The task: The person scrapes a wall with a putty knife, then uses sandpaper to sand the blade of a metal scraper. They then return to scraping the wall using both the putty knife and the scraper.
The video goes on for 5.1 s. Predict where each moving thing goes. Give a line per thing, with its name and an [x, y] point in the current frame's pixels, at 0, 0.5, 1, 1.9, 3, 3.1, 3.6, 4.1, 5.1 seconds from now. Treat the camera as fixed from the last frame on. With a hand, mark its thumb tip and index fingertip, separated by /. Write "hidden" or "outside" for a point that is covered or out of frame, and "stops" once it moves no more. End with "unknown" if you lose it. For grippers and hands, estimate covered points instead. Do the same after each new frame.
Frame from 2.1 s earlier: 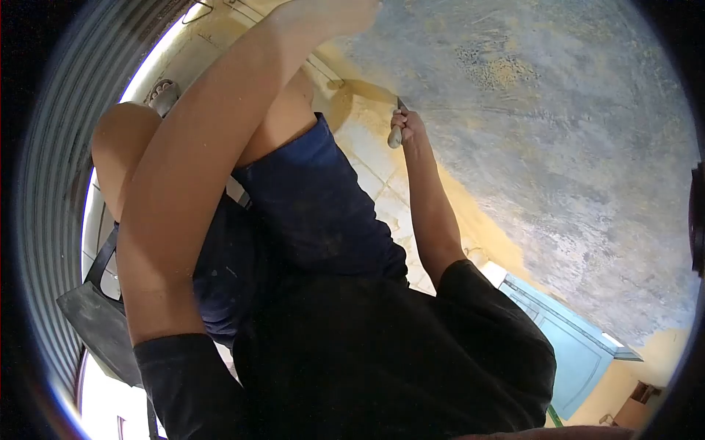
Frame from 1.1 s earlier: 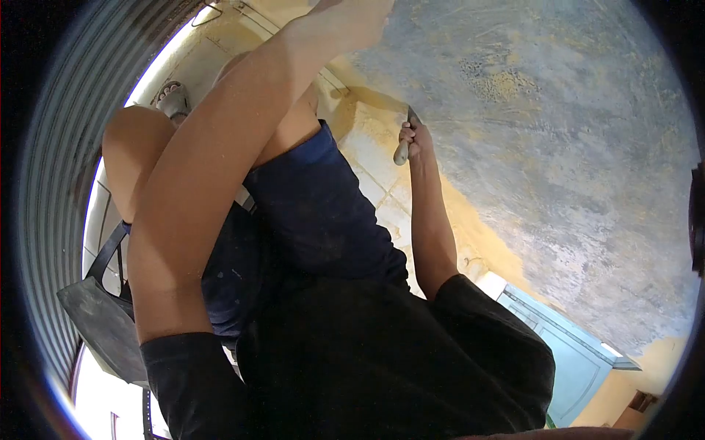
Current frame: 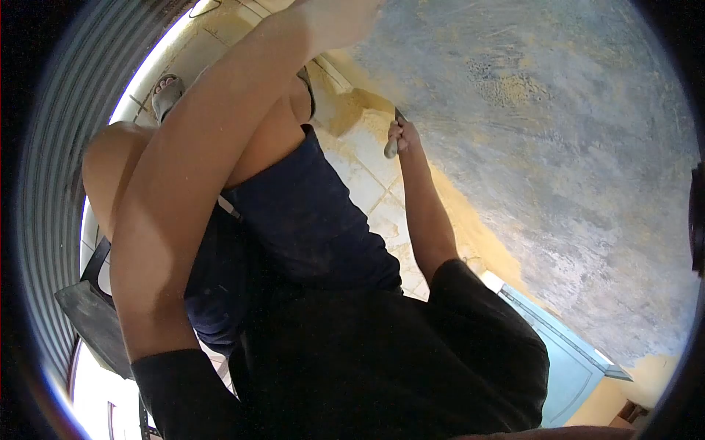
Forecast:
left hand: [369, 15]/[364, 16] [348, 22]/[338, 21] [337, 19]/[336, 9] [347, 21]/[342, 20] [355, 28]/[355, 21] [348, 22]/[348, 16] [357, 30]/[357, 30] [348, 25]/[349, 20] [369, 16]/[368, 9]

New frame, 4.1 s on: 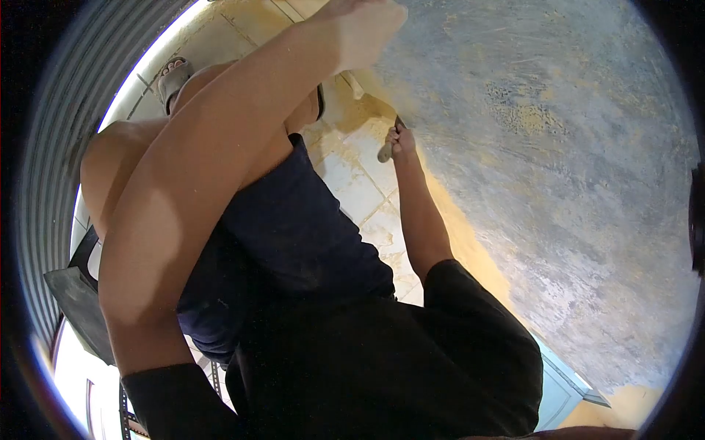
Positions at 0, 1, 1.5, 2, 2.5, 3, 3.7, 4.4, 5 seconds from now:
left hand: [376, 32]/[378, 27] [400, 26]/[399, 18] [404, 33]/[402, 26] [399, 35]/[400, 27] [391, 29]/[397, 23] [370, 27]/[381, 23] [373, 23]/[384, 15] [365, 25]/[377, 20] [370, 27]/[382, 21]

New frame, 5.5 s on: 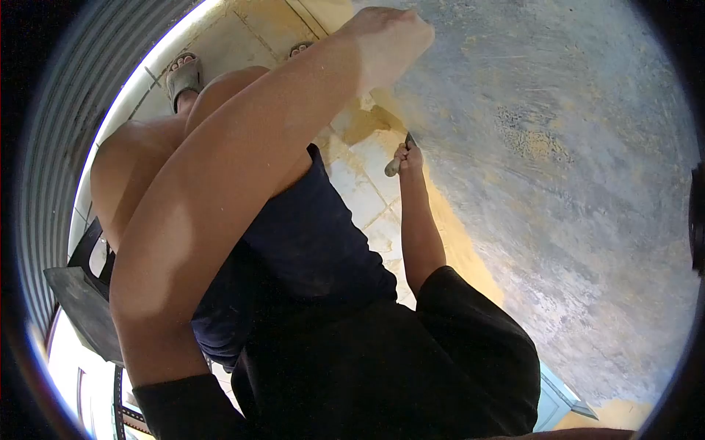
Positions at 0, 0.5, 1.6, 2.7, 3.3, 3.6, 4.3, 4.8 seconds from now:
metal putty knife with pale handle: [402, 154] [397, 141] [396, 142] [398, 140] [394, 135] [395, 133] [390, 126] [391, 128]
left hand: [392, 40]/[403, 34] [409, 46]/[417, 41] [394, 44]/[404, 40] [391, 41]/[406, 36] [385, 42]/[399, 36] [390, 44]/[404, 37] [393, 47]/[408, 39] [405, 32]/[455, 10]
right hand: [408, 139]/[405, 141] [405, 125]/[398, 129] [401, 128]/[397, 131] [403, 118]/[399, 119] [399, 117]/[394, 116] [402, 116]/[396, 116] [396, 111]/[392, 113] [398, 109]/[394, 111]

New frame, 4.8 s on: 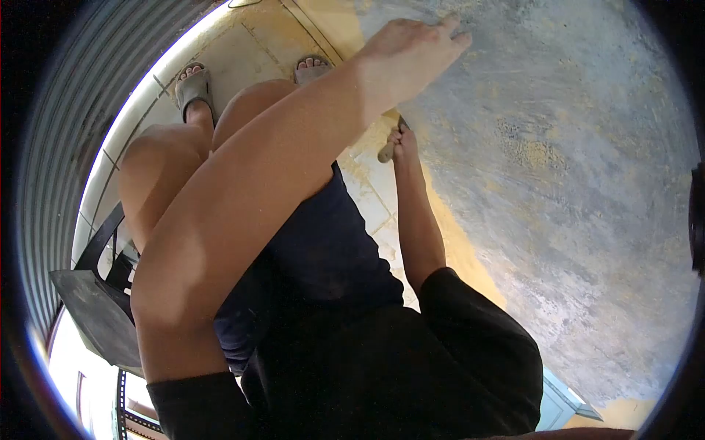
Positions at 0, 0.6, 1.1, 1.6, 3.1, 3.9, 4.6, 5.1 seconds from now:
metal putty knife with pale handle: [394, 139] [393, 135] [386, 123] [404, 148] [397, 144] [386, 134] [385, 127] [381, 128]
left hand: [410, 50]/[456, 28] [420, 51]/[460, 31] [414, 49]/[451, 32] [410, 48]/[444, 30] [401, 49]/[427, 35] [393, 59]/[414, 46] [405, 43]/[425, 32] [396, 56]/[419, 44]
right hand: [401, 120]/[398, 123] [401, 120]/[396, 119] [391, 108]/[390, 108] [406, 132]/[403, 135] [398, 131]/[396, 132] [396, 121]/[392, 123] [390, 114]/[389, 113] [388, 116]/[385, 114]

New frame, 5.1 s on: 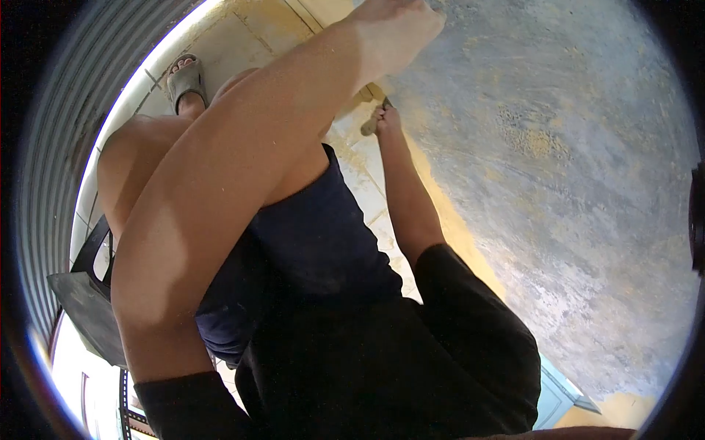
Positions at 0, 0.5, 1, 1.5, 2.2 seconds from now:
metal putty knife with pale handle: [378, 115] [390, 187] [391, 193] [560, 211] [405, 167]
left hand: [393, 40]/[416, 28] outside outside [235, 6]/outside outside
right hand: [386, 103]/[382, 101] [388, 175]/[384, 176] [388, 182]/[383, 177] [557, 197]/[559, 179] [402, 166]/[399, 158]

